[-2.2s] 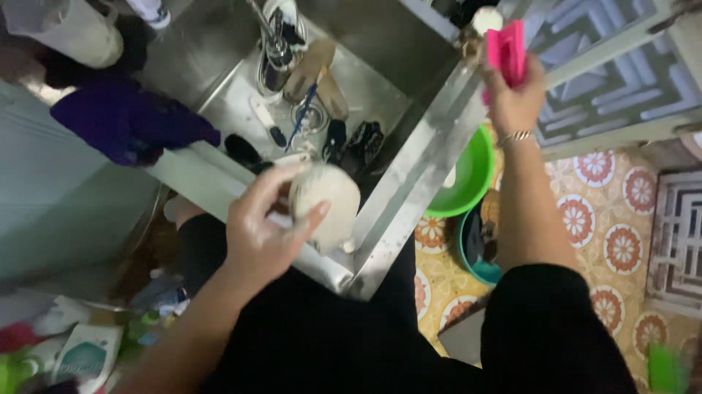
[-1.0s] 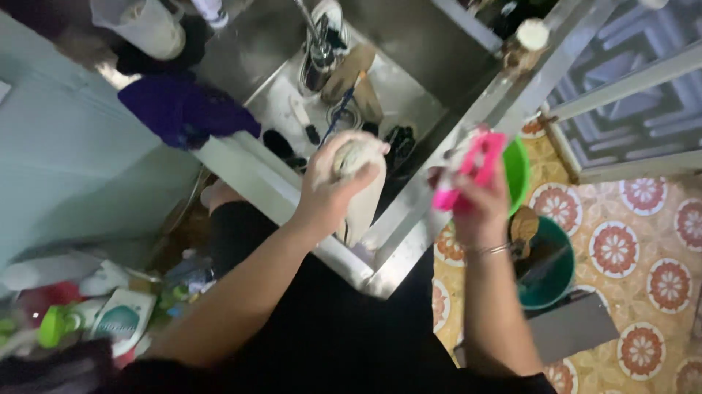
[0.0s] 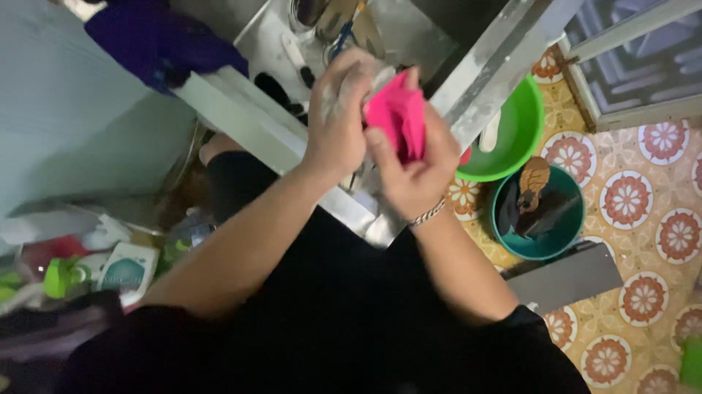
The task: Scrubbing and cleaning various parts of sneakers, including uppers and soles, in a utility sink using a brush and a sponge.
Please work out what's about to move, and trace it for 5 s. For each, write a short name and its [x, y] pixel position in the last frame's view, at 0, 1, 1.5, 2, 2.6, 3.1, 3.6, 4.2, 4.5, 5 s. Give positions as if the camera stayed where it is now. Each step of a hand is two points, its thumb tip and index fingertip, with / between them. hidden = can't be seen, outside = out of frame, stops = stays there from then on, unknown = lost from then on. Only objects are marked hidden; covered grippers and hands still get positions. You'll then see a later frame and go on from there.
black sneaker with cream sole: [367, 115] [357, 137] [351, 132] [353, 131] [356, 135] [356, 123] [349, 137] [343, 129] [342, 127] [338, 138]
pink scrub brush: [396, 116] [391, 118] [387, 143] [391, 116] [400, 129] [375, 161] [393, 130] [372, 166] [364, 163] [383, 143]
left hand: [365, 74]/[368, 83] [354, 99]/[362, 93] [346, 96]/[361, 100] [352, 107]/[353, 87] [342, 100]/[358, 102] [341, 89]/[363, 107] [333, 97]/[349, 104] [324, 91]/[347, 107] [323, 99]/[345, 106] [311, 96]/[343, 104]
right hand: [374, 131]/[410, 98] [370, 130]/[396, 99] [366, 153]/[388, 126] [371, 128]/[393, 96] [380, 138]/[403, 113] [351, 174]/[375, 138] [369, 147]/[391, 115] [353, 171]/[374, 142] [342, 176]/[361, 149] [363, 154]/[385, 118]

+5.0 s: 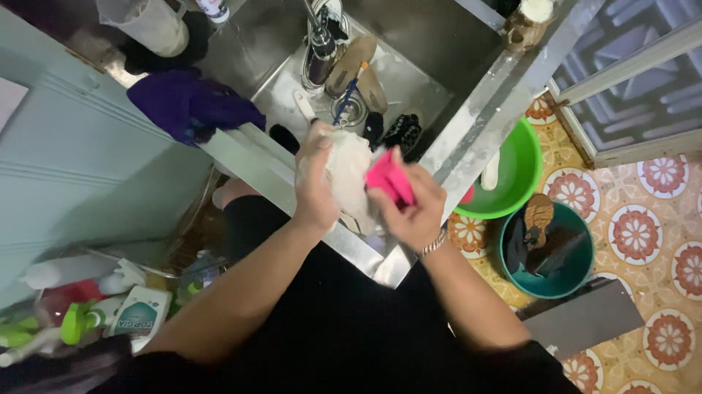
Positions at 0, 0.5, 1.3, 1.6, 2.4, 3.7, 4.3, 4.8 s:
black sneaker with cream sole: [348, 178] [341, 173] [337, 181] [336, 181] [337, 189] [304, 196] [362, 192] [380, 207]
pink scrub brush: [389, 181] [368, 208] [388, 191] [381, 199] [381, 196] hidden [451, 148] [552, 27]
left hand: [324, 143]/[352, 148] [319, 150]/[338, 145] [303, 153]/[327, 152] [300, 152]/[321, 153] [312, 178]/[334, 162] [294, 242]/[274, 216] [348, 228]/[341, 197] [366, 240]/[360, 210]
right hand: [371, 190]/[390, 158] [348, 224]/[364, 193] [370, 205]/[378, 183] [365, 208]/[380, 176] [364, 206]/[375, 180] [358, 187]/[361, 179] [445, 163]/[453, 122] [537, 46]/[565, 16]

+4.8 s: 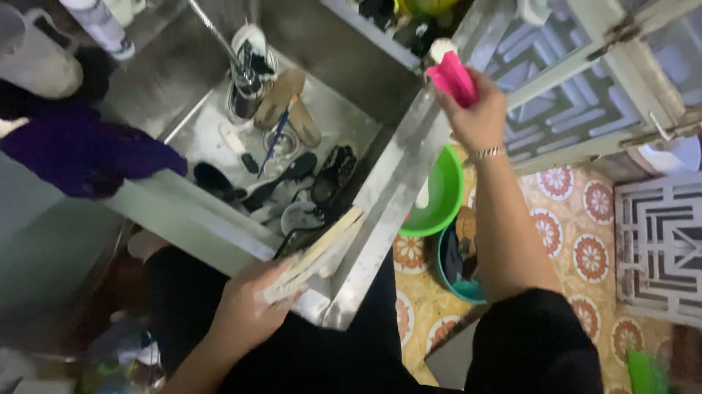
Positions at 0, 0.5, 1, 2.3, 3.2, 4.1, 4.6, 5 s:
pink scrub brush: [452, 79] [458, 52] [442, 147] [359, 232] [359, 237] [336, 245] [341, 239] [348, 229]
left hand: [301, 289]/[294, 258] [302, 294]/[294, 263] [298, 277]/[295, 243] [302, 274]/[295, 249] [300, 275]/[298, 250] [308, 273]/[302, 251] [314, 265]/[308, 246] [314, 269]/[306, 257]
right hand: [442, 94]/[461, 70] [450, 65]/[472, 56] [450, 145]/[443, 142] [348, 243]/[357, 222] [347, 251]/[358, 228] [324, 260]/[338, 242] [332, 254]/[343, 230] [339, 247]/[344, 227]

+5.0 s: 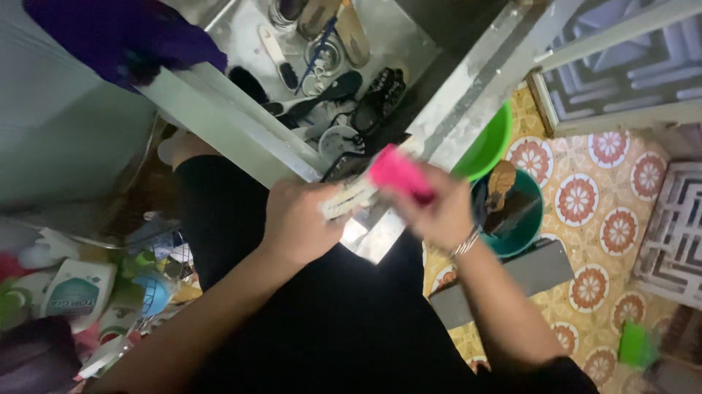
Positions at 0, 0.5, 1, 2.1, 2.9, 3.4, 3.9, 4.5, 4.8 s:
black sneaker with cream sole: [358, 186] [359, 187] [367, 178] [360, 178] [361, 182] [365, 180] [381, 163] [361, 179] [362, 182]
pink scrub brush: [399, 174] [415, 156] [438, 144] [384, 194] [400, 190] [418, 167] [373, 203] [403, 183] [411, 177]
right hand: [386, 192]/[394, 171] [403, 172]/[416, 160] [421, 154]/[432, 147] [372, 215]/[379, 184] [382, 205]/[393, 178] [405, 183]/[413, 162] [361, 225]/[364, 192] [390, 202]/[397, 176] [398, 199]/[403, 169]

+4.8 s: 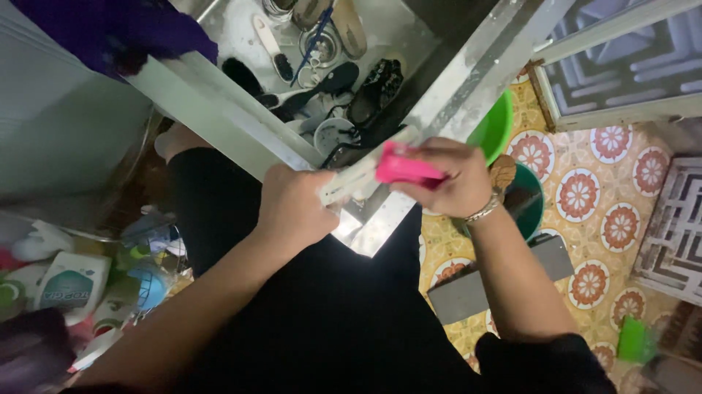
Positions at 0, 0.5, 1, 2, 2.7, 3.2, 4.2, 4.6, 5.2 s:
black sneaker with cream sole: [358, 172] [360, 169] [358, 173] [366, 165] [362, 171] [369, 167] [354, 88] [375, 22] [383, 15]
pink scrub brush: [407, 167] [432, 139] [425, 151] [442, 138] [417, 161] [442, 148] [415, 71] [432, 5] outside
left hand: [339, 202]/[336, 186] [341, 199]/[342, 181] [340, 200]/[344, 179] [341, 199]/[341, 180] [340, 199]/[342, 183] [342, 198]/[336, 188] [337, 104]/[339, 97] outside outside
right hand: [394, 190]/[398, 159] [423, 160]/[424, 130] [418, 173]/[414, 151] [427, 154]/[447, 149] [398, 173]/[412, 160] [425, 153]/[439, 153] [392, 61]/[389, 50] outside outside

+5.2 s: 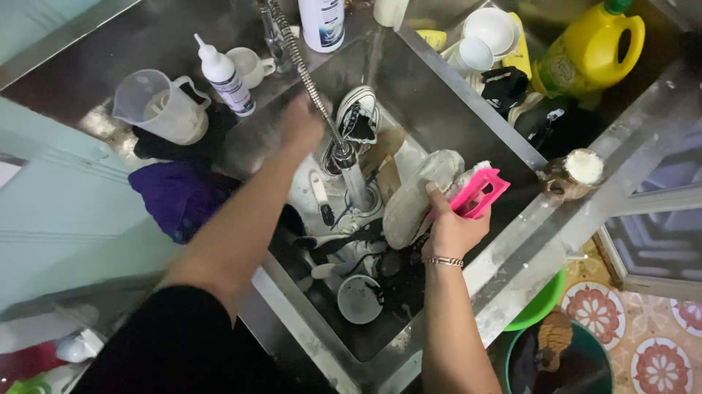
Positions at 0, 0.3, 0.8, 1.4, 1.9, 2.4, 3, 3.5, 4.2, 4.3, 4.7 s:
black sneaker with cream sole: [419, 202] [417, 202] [413, 205] [381, 214] [374, 209] [383, 189] [399, 181] [393, 192] [364, 269] [355, 282] [323, 367]
pink scrub brush: [475, 193] [474, 195] [469, 193] [429, 190] [422, 181] [437, 171] [460, 169] [456, 176] [421, 223] [403, 226] [615, 168]
metal faucet handle: [276, 46] [276, 46] [276, 46] [276, 46] [276, 46] [276, 46] [264, 45] [254, 23] [288, 77] stops
left hand: [328, 106]/[325, 105] [368, 164]/[376, 158] [346, 152]/[343, 161] [355, 145]/[371, 141] [365, 141]/[384, 140] [354, 141]/[371, 148] [296, 70]/[294, 61] [277, 65]/[281, 43] [371, 277]/[375, 217] [377, 294]/[368, 241] [337, 372]/[312, 334]
right hand: [432, 186]/[461, 187] [435, 188]/[459, 187] [431, 189]/[453, 189] [396, 193]/[412, 185] [395, 182]/[395, 178] [414, 163]/[413, 160] [444, 157]/[433, 152] [439, 166]/[426, 161] [395, 247]/[394, 208] [382, 256]/[386, 219] [590, 192]/[630, 167]

